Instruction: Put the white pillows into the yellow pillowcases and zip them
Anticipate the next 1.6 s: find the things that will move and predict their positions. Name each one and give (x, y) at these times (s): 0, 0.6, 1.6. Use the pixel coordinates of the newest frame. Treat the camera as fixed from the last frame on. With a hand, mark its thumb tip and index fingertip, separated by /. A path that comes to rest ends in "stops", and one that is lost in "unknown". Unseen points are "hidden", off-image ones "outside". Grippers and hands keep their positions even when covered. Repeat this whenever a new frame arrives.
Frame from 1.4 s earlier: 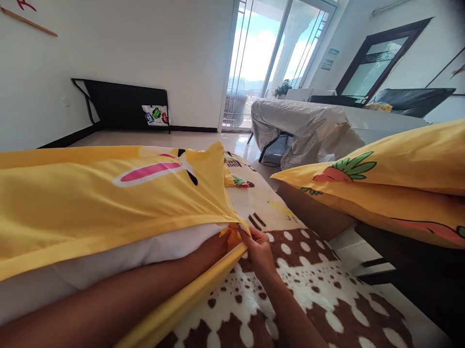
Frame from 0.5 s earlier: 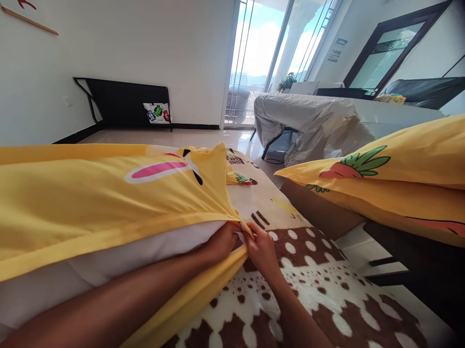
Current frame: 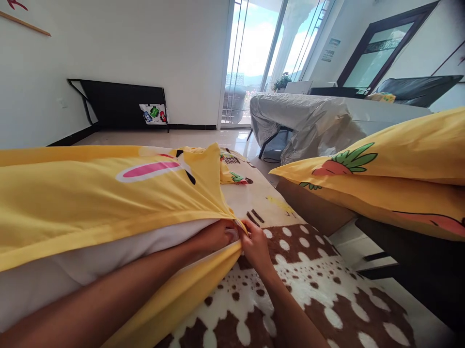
yellow rabbit-print pillowcase: (116, 203) (108, 201) (97, 201)
white pillow: (98, 263) (91, 283) hidden
left hand: (234, 235)/(246, 236) (235, 228)/(234, 229) unknown

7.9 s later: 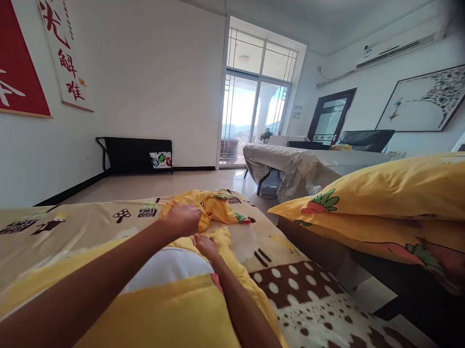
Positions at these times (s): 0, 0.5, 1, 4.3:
yellow rabbit-print pillowcase: (149, 304) (146, 266) (138, 268) (128, 264)
white pillow: (160, 271) (133, 289) (125, 294) (129, 294)
left hand: (194, 220)/(194, 221) (216, 266)/(218, 254) (217, 298)/(215, 250) (210, 259)/(225, 256)
right hand: (195, 235)/(194, 235) (216, 243)/(212, 239) (215, 227)/(213, 228) (230, 243)/(221, 238)

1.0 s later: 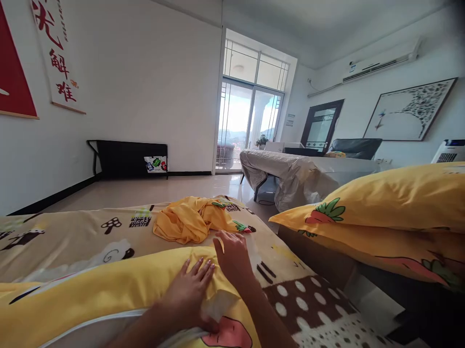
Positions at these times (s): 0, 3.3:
yellow rabbit-print pillowcase: (127, 295) (114, 292)
left hand: (221, 330)/(216, 268) (211, 280)/(227, 275)
right hand: (217, 241)/(214, 242) (234, 261)/(224, 255)

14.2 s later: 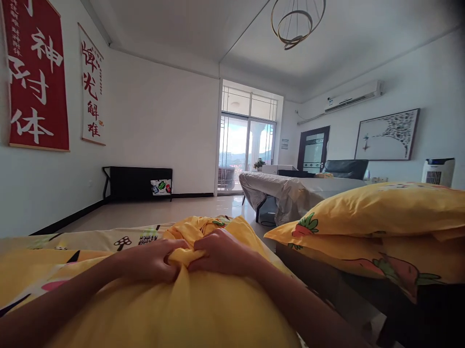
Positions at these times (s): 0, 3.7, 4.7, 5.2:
yellow rabbit-print pillowcase: (160, 295) (142, 300) (115, 291) (110, 284)
white pillow: hidden (119, 286) (119, 286) (124, 308)
left hand: (172, 273)/(182, 270) (126, 247)/(125, 245) outside/(168, 333) outside
right hand: (187, 271)/(202, 265) (227, 263)/(227, 251) outside/(164, 327) outside

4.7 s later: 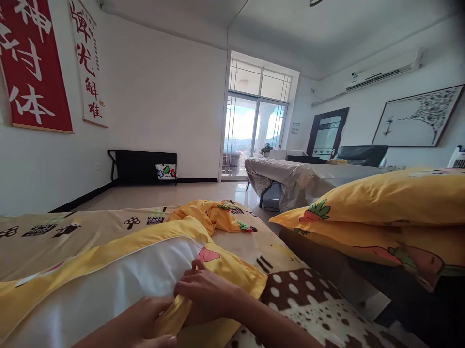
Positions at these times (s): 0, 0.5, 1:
yellow rabbit-print pillowcase: (127, 266) (123, 258) (140, 258)
white pillow: (124, 288) (135, 289) hidden
left hand: (175, 340)/(179, 304) (170, 320)/(173, 330) unknown
right hand: (179, 323)/(175, 299) (217, 326)/(215, 322) (244, 318)/(248, 311)

